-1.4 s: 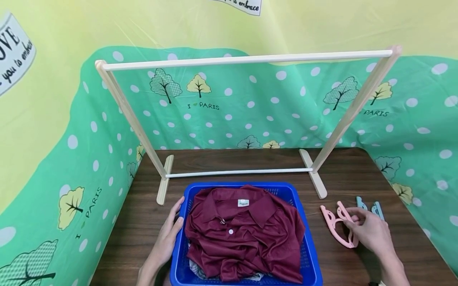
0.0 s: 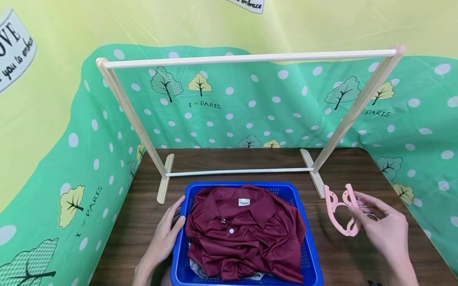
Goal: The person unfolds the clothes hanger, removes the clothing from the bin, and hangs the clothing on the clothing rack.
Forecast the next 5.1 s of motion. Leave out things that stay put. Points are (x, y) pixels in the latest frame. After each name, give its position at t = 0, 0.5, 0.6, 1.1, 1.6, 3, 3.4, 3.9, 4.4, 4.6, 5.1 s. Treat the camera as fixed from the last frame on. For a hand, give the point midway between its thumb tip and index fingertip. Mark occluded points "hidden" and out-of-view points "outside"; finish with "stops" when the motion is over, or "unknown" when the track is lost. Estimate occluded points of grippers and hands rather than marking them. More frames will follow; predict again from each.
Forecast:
pink folding clothes hanger: (343, 213) (327, 209) (319, 208) (296, 209) (271, 213) (261, 226) (262, 225) (264, 218) (263, 218) (262, 217) (257, 212)
left hand: (190, 207) (194, 203) (199, 203) (222, 202) (252, 201) (243, 196) (231, 200) (227, 204) (245, 211) (245, 218) (239, 217)
right hand: (361, 200) (348, 196) (340, 197) (316, 194) (288, 199) (292, 195) (302, 195) (313, 194) (311, 195) (313, 196) (315, 196)

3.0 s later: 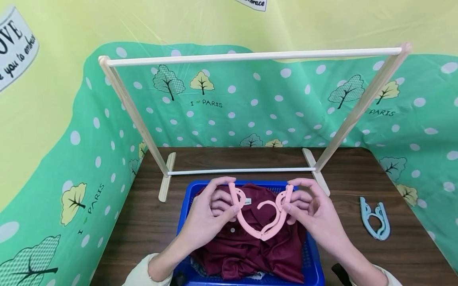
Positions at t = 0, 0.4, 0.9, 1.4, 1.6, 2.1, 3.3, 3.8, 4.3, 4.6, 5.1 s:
pink folding clothes hanger: (263, 226) (263, 224) (266, 217) (264, 218) (264, 217) (259, 211) (256, 193) (258, 197) (258, 198) (257, 195) (257, 201)
left hand: (245, 195) (233, 199) (229, 203) (246, 211) (246, 218) (240, 216) (236, 204) (238, 208) (236, 208) (234, 207) (235, 211)
right hand: (294, 195) (304, 195) (315, 194) (314, 195) (316, 195) (318, 196) (303, 204) (301, 204) (303, 204) (305, 199) (305, 195)

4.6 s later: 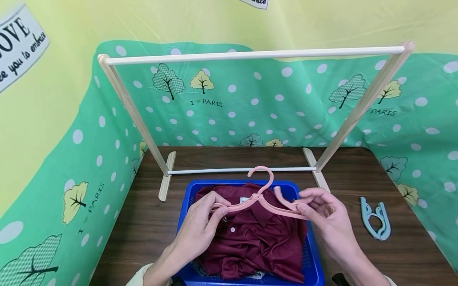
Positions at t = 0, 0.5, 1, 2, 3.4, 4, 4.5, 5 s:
pink folding clothes hanger: (258, 196) (258, 202) (264, 209) (247, 197) (249, 198) (257, 208) (259, 205) (255, 211)
left hand: (235, 208) (236, 212) (242, 219) (224, 206) (226, 209) (230, 214) (234, 209) (248, 212)
right hand: (306, 201) (306, 197) (298, 206) (341, 196) (324, 201) (294, 217) (297, 218) (293, 222)

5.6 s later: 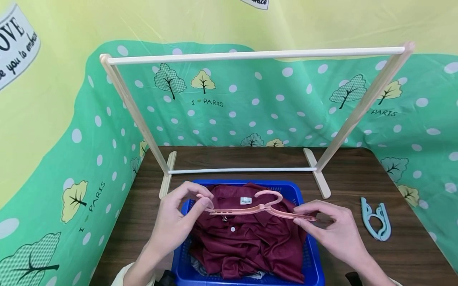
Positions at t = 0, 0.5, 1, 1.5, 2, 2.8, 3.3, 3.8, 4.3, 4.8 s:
pink folding clothes hanger: (264, 207) (283, 201) (293, 197) (290, 199) (282, 200) (299, 200) (324, 193) (328, 191) (323, 191) (309, 196)
left hand: (215, 198) (194, 196) (200, 208) (206, 210) (217, 214) (213, 204) (214, 205) (222, 205) (218, 211) (218, 207)
right hand: (304, 220) (320, 215) (328, 214) (324, 215) (318, 217) (325, 213) (349, 208) (354, 207) (347, 207) (336, 212)

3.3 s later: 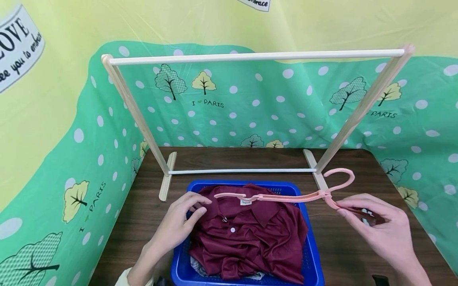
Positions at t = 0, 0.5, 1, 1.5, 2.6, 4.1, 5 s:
pink folding clothes hanger: (324, 194) (328, 192) (323, 192) (309, 197) (277, 200) (255, 207) (256, 206)
left hand: (214, 206) (222, 206) (218, 211) (219, 208) (230, 209) (255, 214) (256, 216)
right hand: (349, 209) (354, 208) (347, 208) (336, 213) (303, 215) (280, 218) (278, 218)

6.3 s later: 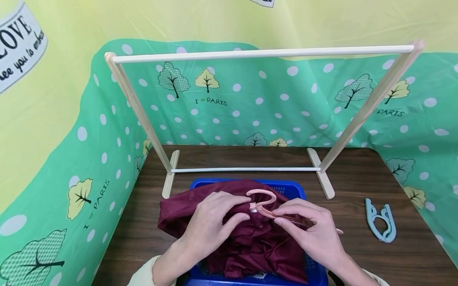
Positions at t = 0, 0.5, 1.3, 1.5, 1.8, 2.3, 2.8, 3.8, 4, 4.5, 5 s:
pink folding clothes hanger: (258, 206) (248, 204) (240, 193) (239, 192) (238, 192) (238, 191) (231, 187) (223, 186) (222, 186) (220, 185) (220, 183)
left hand: (257, 209) (252, 206) (242, 197) (242, 197) (244, 194) (243, 192) (235, 189) (232, 187) stops
right hand: (282, 220) (292, 211) (316, 193) (301, 205) (287, 216) (288, 219) (308, 209) (334, 206) (333, 205) (331, 204) (330, 201)

